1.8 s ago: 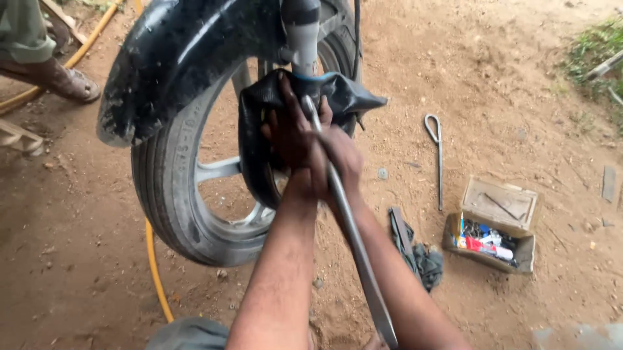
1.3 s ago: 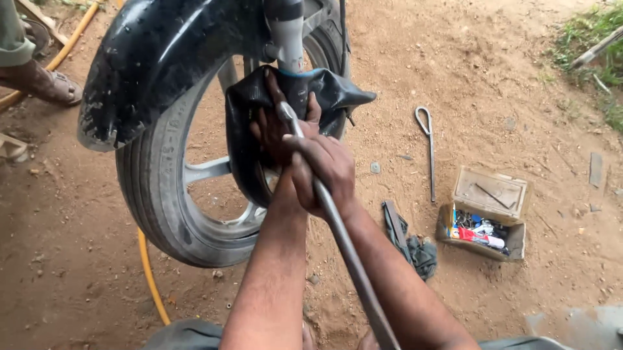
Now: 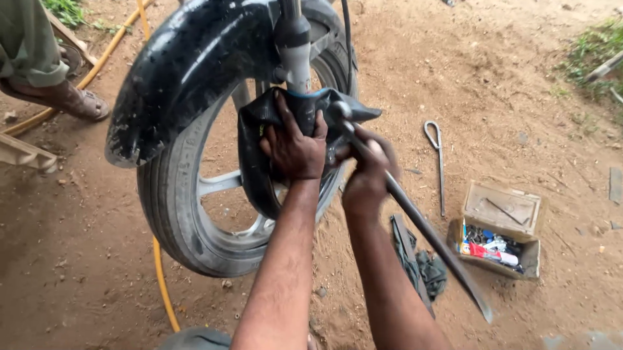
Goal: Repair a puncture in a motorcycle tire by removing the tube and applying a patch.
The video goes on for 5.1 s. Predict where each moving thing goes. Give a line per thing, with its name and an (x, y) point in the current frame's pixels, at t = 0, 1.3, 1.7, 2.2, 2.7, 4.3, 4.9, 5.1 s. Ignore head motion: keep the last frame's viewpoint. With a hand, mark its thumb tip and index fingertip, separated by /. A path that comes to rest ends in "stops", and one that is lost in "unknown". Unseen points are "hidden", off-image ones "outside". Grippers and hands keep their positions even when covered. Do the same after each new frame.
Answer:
steel tire lever with a rounded end: (411, 209) (405, 187) (401, 197) (441, 185) (385, 196) stops
black inner tube with a blue stripe: (304, 110) (303, 106) (302, 112) (306, 111) (345, 135) (353, 103) (275, 126) (275, 126)
left hand: (324, 113)/(276, 93) (323, 114)/(278, 91) (331, 121)/(282, 93) (327, 111)/(282, 91) (361, 199)/(324, 138) outside (341, 216)/(329, 192) (336, 248)/(320, 231)
right hand: (373, 145)/(351, 129) (362, 131)/(339, 124) (349, 134)/(332, 124) (386, 179)/(371, 193) (425, 185)/(403, 192) unknown

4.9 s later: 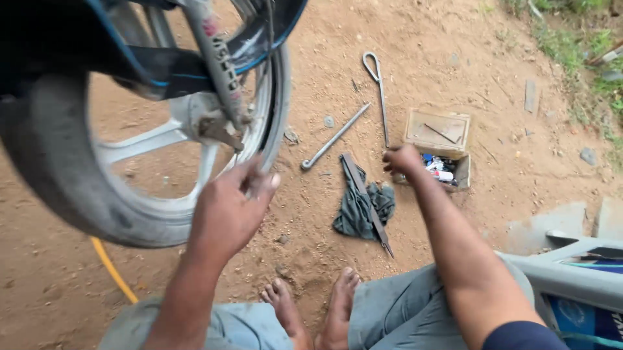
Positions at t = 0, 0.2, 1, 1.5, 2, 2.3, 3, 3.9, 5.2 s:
thin metal rod with a loop handle: (382, 100) (385, 100) (383, 102) (266, 253) (264, 213) (254, 165) (259, 166) (267, 171) (267, 171)
left hand: (276, 177)/(261, 152) (287, 210)/(269, 194) (303, 204)/(289, 183) (282, 191)/(281, 187) (264, 175)/(264, 171) (263, 167)/(261, 166) (265, 162)/(264, 163) (252, 169)/(247, 173) (238, 67)/(203, 47)
right hand: (383, 150)/(381, 152) (379, 160)/(379, 162) (394, 107)/(396, 104) (329, 181)/(328, 154) (357, 182)/(353, 173) (251, 92)/(257, 96) (209, 42)/(207, 65) (259, 99)/(268, 102) (409, 202)/(407, 207)

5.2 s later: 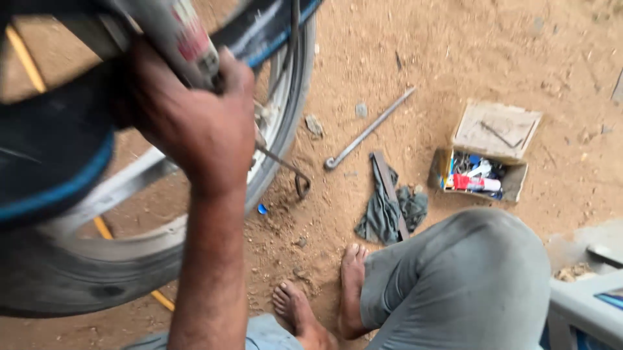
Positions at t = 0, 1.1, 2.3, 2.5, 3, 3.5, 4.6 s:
motorcycle wheel with tire: (175, 156) (175, 156) (172, 131) (176, 138) (184, 127) (189, 127) (179, 128)
left hand: (218, 59)/(155, 31) (160, 118)/(140, 124) (63, 224)/outside (73, 231)/outside (78, 230)/outside (75, 234)/outside outside
right hand: (432, 203)/(429, 205) (443, 163)/(441, 165) (97, 251)/(85, 237) (109, 266)/(81, 233) (197, 259)/(193, 234) (196, 249)/(192, 224) (179, 244)/(171, 215)

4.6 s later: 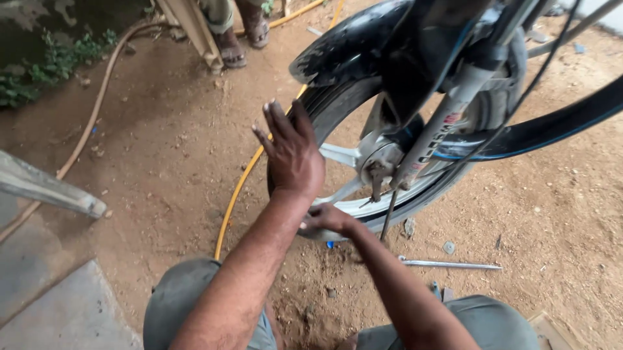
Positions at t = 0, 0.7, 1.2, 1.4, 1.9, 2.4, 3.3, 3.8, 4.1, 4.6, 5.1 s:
left hand: (305, 139)/(288, 99) (311, 141)/(293, 97) (313, 143)/(291, 97) (311, 142)/(292, 98) (306, 139)/(292, 99) (308, 136)/(294, 97) (305, 132)/(292, 86) (307, 136)/(293, 89) (308, 138)/(293, 90) (309, 134)/(293, 89) (308, 143)/(294, 98)
right hand: (304, 219)/(304, 202) (292, 197)/(292, 181) (290, 214)/(288, 184) (295, 195)/(293, 174) (301, 235)/(305, 218) (311, 234)/(314, 218) (295, 181)/(291, 167) (297, 225)/(293, 207) (300, 193)/(291, 181) (289, 193)/(289, 178) (315, 249)/(321, 235)

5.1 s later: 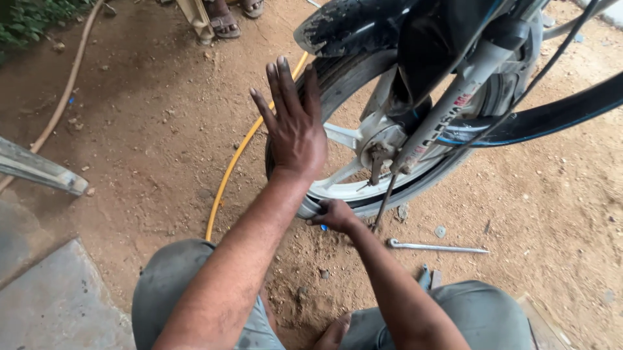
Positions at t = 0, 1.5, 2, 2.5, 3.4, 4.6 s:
right hand: (308, 230)/(314, 216) (294, 177)/(294, 157) (304, 214)/(310, 193) (305, 209)/(305, 198) (298, 178)/(300, 166) (291, 206)/(298, 180)

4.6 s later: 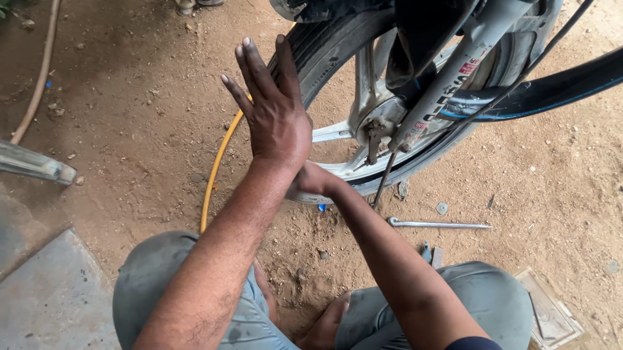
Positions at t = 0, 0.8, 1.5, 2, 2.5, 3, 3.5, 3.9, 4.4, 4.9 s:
dark grey-green rag: (425, 254) (425, 254) (425, 254) (425, 254) (425, 254) (425, 254) (425, 254) (445, 283) outside outside
left hand: (283, 104)/(272, 41) (293, 96)/(275, 30) (283, 92)/(270, 41) (282, 97)/(277, 40) stops
right hand: (284, 197)/(290, 169) (287, 212)/(298, 202) (284, 161)/(281, 146) (277, 181)/(279, 156) (289, 201)/(297, 176) (287, 170)/(286, 157) (397, 239)/(402, 230) (428, 270)/(432, 266) (481, 237)/(483, 232) (468, 222)/(482, 189)

